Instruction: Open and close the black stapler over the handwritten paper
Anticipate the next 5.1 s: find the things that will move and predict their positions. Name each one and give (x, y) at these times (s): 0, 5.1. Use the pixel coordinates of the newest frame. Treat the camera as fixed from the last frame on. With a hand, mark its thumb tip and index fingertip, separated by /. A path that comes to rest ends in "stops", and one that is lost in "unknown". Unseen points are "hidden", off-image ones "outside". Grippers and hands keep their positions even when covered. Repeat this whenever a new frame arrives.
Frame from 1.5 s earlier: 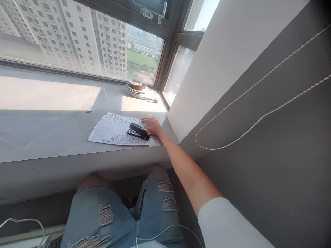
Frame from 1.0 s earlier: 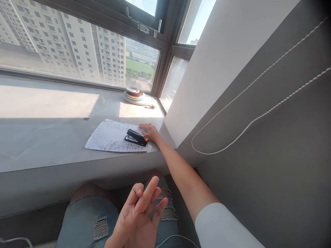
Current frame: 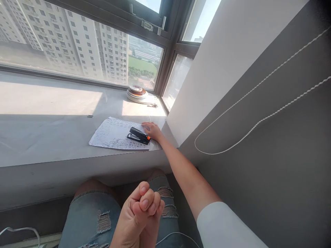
left hand: (136, 203)/(142, 196) (164, 191)/(148, 189)

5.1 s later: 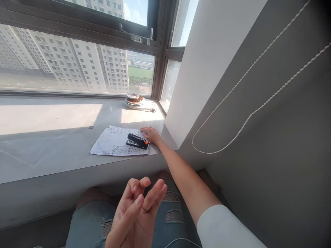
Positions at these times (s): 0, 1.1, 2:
left hand: (149, 195)/(136, 193) (149, 194)/(136, 194) (150, 175)/(151, 181)

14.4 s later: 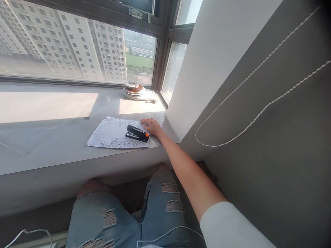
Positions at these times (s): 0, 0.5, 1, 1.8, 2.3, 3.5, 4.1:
black stapler with orange button: (138, 133) (138, 133) (138, 133) (138, 133) (138, 133) (138, 133) (132, 130)
right hand: (144, 125)/(140, 124) (144, 125)/(140, 124) (144, 125)/(139, 124) (144, 125)/(139, 124) (144, 125)/(139, 124) (145, 120)/(141, 121) (132, 134)/(129, 126)

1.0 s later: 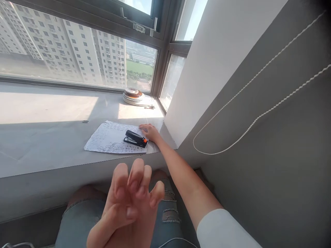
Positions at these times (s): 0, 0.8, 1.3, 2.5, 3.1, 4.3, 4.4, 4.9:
black stapler with orange button: (136, 138) (136, 138) (136, 138) (136, 138) (131, 135) (125, 134) stops
right hand: (143, 130)/(138, 129) (143, 130)/(138, 129) (143, 130)/(138, 129) (144, 125)/(140, 126) (131, 138)/(128, 131) (133, 127)/(130, 130) stops

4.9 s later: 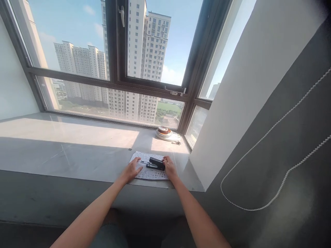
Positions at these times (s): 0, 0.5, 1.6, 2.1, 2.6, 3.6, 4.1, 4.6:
black stapler with orange button: (156, 163) (158, 164) (142, 165) (154, 163) stops
left hand: (142, 167)/(142, 160) (140, 165)/(140, 158) (136, 159)/(136, 157) (133, 160)/(134, 159) (133, 160)/(132, 161) stops
right hand: (165, 160)/(161, 159) (158, 167)/(160, 163) (146, 167)/(139, 164) (153, 166)/(155, 164) (135, 174)/(132, 176) (173, 156)/(172, 157) (160, 162)/(161, 156) (159, 168)/(157, 160)

